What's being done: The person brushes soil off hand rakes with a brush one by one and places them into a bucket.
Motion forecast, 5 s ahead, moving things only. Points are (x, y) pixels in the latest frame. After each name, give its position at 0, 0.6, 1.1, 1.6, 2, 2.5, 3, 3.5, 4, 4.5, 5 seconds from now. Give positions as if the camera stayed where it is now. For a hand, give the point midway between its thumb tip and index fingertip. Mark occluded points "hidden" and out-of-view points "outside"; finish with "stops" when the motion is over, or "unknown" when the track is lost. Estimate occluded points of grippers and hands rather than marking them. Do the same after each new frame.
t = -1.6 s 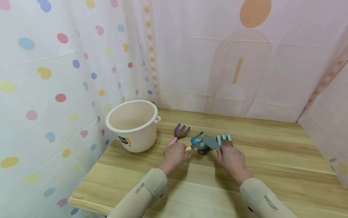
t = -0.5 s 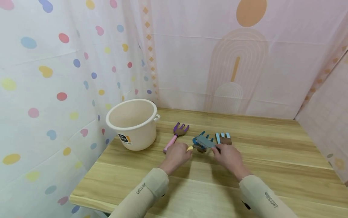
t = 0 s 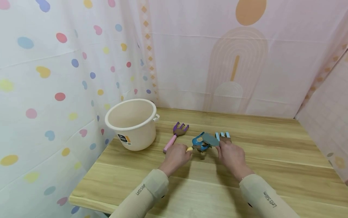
gray-blue scrub brush: (215, 143) (211, 145) (207, 146) (210, 145) (210, 146) (214, 144) (211, 147) (212, 144) (211, 147) (211, 146) (213, 144)
right hand: (210, 147) (206, 150) (201, 151) (203, 147) (204, 150) (207, 148) (205, 151) (205, 148) (205, 150) (205, 149) (207, 148)

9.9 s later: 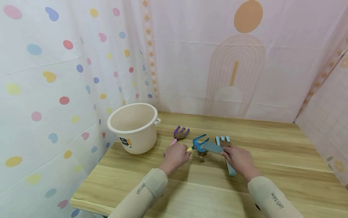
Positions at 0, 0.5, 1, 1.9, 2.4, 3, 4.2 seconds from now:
gray-blue scrub brush: (219, 150) (210, 149) (218, 147) (210, 149) (214, 148) (212, 148) (220, 144)
right hand: (212, 151) (204, 151) (211, 149) (206, 149) (208, 150) (205, 150) (213, 147)

